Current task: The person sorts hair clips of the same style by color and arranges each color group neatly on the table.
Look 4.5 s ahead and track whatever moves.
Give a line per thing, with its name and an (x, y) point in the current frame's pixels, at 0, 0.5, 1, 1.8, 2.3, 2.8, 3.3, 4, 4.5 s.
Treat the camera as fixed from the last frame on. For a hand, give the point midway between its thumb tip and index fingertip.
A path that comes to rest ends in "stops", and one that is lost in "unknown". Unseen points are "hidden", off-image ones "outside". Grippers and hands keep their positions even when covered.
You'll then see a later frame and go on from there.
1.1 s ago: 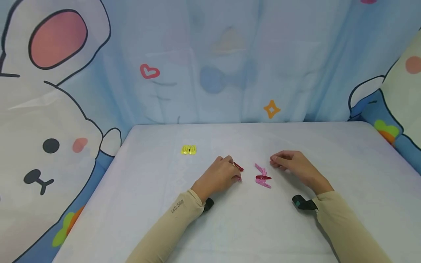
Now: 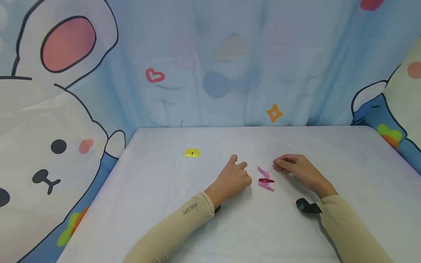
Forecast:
pink hair clip: (224, 173) (204, 164) (182, 165) stops
pink hair clip: (267, 177) (267, 177) (267, 177) (267, 177) (267, 177) (269, 175) (267, 170) (244, 170) (222, 163)
left hand: (254, 180) (215, 165) (193, 165) stops
right hand: (284, 161) (284, 160) (284, 161) (277, 167) (276, 173) (278, 172) (279, 161) (255, 164) (233, 154)

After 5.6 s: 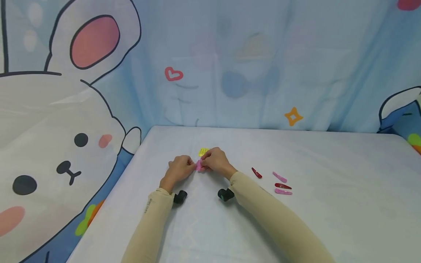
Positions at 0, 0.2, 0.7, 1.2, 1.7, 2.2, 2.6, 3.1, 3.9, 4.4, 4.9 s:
pink hair clip: (280, 177) (280, 177) (280, 177) (280, 177) (280, 177) (280, 177) (280, 177) (280, 177) (276, 173) (277, 172) (255, 167)
right hand: (214, 161) (213, 161) (214, 162) (214, 161) (223, 156) (250, 154) (271, 161) (289, 176) (289, 177) (287, 173) (266, 166)

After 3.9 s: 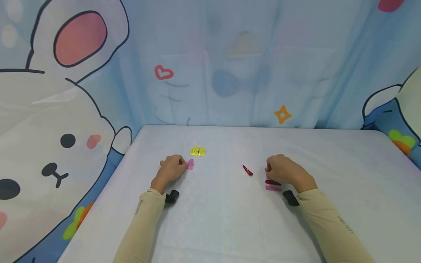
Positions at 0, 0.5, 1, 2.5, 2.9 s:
pink hair clip: (266, 170) (268, 169) (246, 165) (194, 165) (194, 165)
right hand: (279, 174) (277, 170) (257, 164) (207, 161) (206, 160)

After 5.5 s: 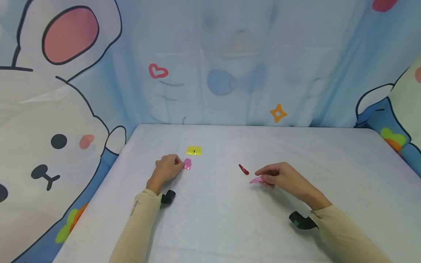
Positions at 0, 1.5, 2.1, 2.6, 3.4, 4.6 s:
pink hair clip: (257, 180) (192, 164) stops
left hand: (194, 165) (193, 164) (194, 164) (193, 164) (194, 160) (253, 168)
right hand: (268, 175) (207, 162) (205, 165) (220, 160) (278, 171) (277, 181)

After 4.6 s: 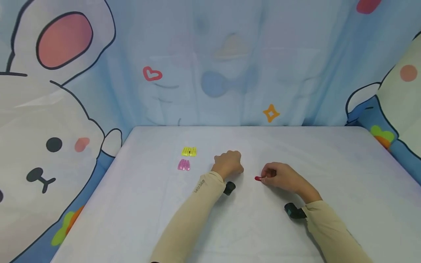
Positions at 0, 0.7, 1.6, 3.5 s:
red hair clip: hidden (233, 172) (209, 173) (177, 179)
left hand: (248, 167) (243, 166) (220, 169) (188, 178)

